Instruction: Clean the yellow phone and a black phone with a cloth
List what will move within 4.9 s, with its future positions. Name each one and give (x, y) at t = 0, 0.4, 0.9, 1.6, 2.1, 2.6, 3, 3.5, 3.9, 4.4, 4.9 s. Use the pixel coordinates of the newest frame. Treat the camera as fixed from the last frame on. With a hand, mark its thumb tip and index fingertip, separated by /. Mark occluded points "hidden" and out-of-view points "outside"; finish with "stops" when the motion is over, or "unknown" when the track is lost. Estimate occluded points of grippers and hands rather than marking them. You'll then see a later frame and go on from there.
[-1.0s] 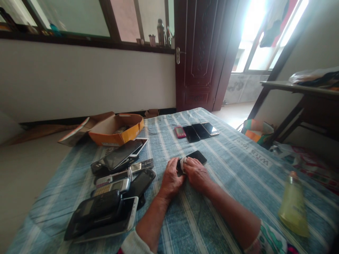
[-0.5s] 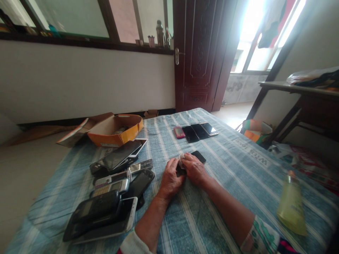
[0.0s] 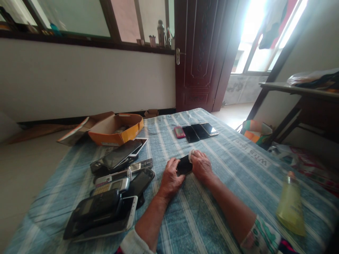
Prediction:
small white cloth: (192, 155) (182, 160) (183, 161) (194, 155) (193, 154) (186, 157) (184, 154) (186, 154) (189, 155) (191, 156) (190, 160)
left hand: (181, 175)/(182, 161) (182, 174)/(182, 160) (182, 174)/(183, 160) (181, 174)/(182, 159) (184, 173)/(180, 158) (179, 173)/(179, 156) (179, 170)/(180, 155) (179, 169)/(182, 154) (181, 169)/(181, 154) (181, 165)/(184, 160) (183, 168)/(187, 163)
right hand: (193, 160)/(189, 159) (183, 166)/(177, 166) (184, 167)/(179, 164) (196, 156)/(192, 159) (195, 156)/(190, 155) (187, 164)/(181, 164) (187, 160)/(182, 159) (190, 156)/(183, 154) (193, 156)/(188, 157) (196, 157)/(189, 159) (196, 163)/(188, 164)

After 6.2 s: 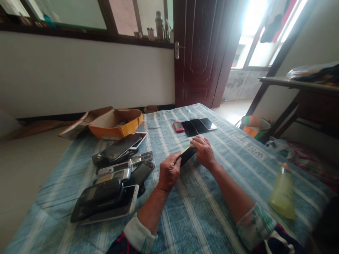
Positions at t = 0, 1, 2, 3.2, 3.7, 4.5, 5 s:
small white cloth: (192, 144) (195, 140) (189, 142) (185, 146) (187, 144) (194, 139) (196, 136)
left hand: (180, 158)/(183, 154) (176, 156)/(178, 153) stops
right hand: (196, 147)/(188, 144) (195, 142)/(190, 138) (193, 144)/(186, 139) (188, 147)/(182, 147) (190, 146)/(183, 145) (195, 141)/(191, 137) (195, 138)/(193, 135)

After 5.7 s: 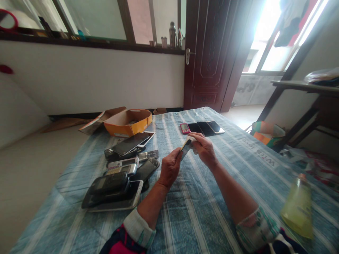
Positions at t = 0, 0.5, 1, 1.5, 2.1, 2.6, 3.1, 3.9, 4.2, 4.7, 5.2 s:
black-screen smartphone with yellow edge: (185, 149) (187, 147) (187, 144) (185, 147) (183, 156) (187, 154) (185, 155) (184, 152) (185, 151) (185, 152) (185, 154)
small white cloth: (191, 139) (193, 149) (195, 153) (194, 146) (183, 151) (192, 144) (187, 146) (182, 148) (180, 152) (180, 151) (178, 150)
left hand: (183, 152)/(185, 150) (184, 154)/(187, 150) (183, 154)/(186, 149) (182, 153)/(179, 146) (179, 151)/(182, 151) stops
right hand: (192, 141)/(187, 137) (195, 137)/(192, 133) (192, 144)/(190, 144) (192, 144)/(189, 145) (185, 151)/(183, 155) (193, 146)/(189, 144) (188, 149)/(186, 145) (183, 149)/(178, 146) (185, 152)/(176, 148) (184, 150)/(179, 151) (182, 154)/(178, 155)

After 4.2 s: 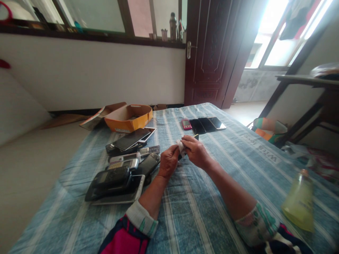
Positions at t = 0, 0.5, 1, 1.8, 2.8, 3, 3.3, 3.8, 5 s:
small white cloth: (182, 147) (181, 146) (179, 145) (179, 145) (180, 145) (181, 145) (188, 141) (184, 143) (192, 141)
right hand: (186, 147)/(177, 144) (186, 145)/(181, 146) (183, 149)/(179, 150) (183, 148)/(181, 153) (184, 148)/(182, 151) (185, 148)/(182, 149) (192, 144)/(187, 143) (189, 147)/(184, 147) (193, 141)/(190, 141)

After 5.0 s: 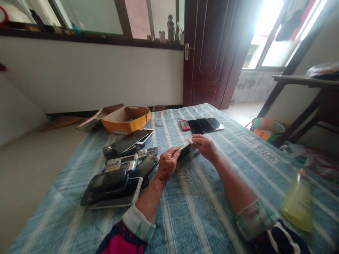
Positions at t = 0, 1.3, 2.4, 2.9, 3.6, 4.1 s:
small white cloth: (191, 143) (197, 138) (179, 144) (180, 144) (181, 143) (185, 151)
left hand: (180, 150)/(183, 150) (180, 150)/(182, 150) (175, 149)/(178, 152) (174, 149)/(177, 152) (173, 150)/(176, 155) (175, 151)/(179, 154)
right hand: (192, 143)/(188, 142) (197, 136)/(197, 143) (175, 156)/(174, 146) (178, 155)/(178, 144) (181, 152)/(181, 143) (176, 163)/(175, 153)

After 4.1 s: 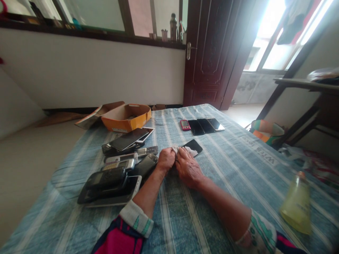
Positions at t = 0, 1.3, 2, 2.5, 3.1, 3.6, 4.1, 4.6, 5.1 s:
small white cloth: (185, 151) (184, 149) (180, 152) (179, 150) (180, 151) (180, 154) (181, 153) (179, 155) (179, 156)
left hand: (175, 150)/(179, 154) (183, 163)/(178, 150) (182, 165)/(176, 149) (184, 164)/(175, 147) (184, 164)/(175, 146) (175, 154)/(176, 148) (177, 153)/(179, 150) (167, 151)/(171, 151) (175, 163)/(176, 164)
right hand: (176, 162)/(175, 152) (183, 156)/(180, 155) (182, 157)/(175, 158) (184, 153)/(178, 156) (185, 156)/(177, 148) (182, 155)/(176, 153) stops

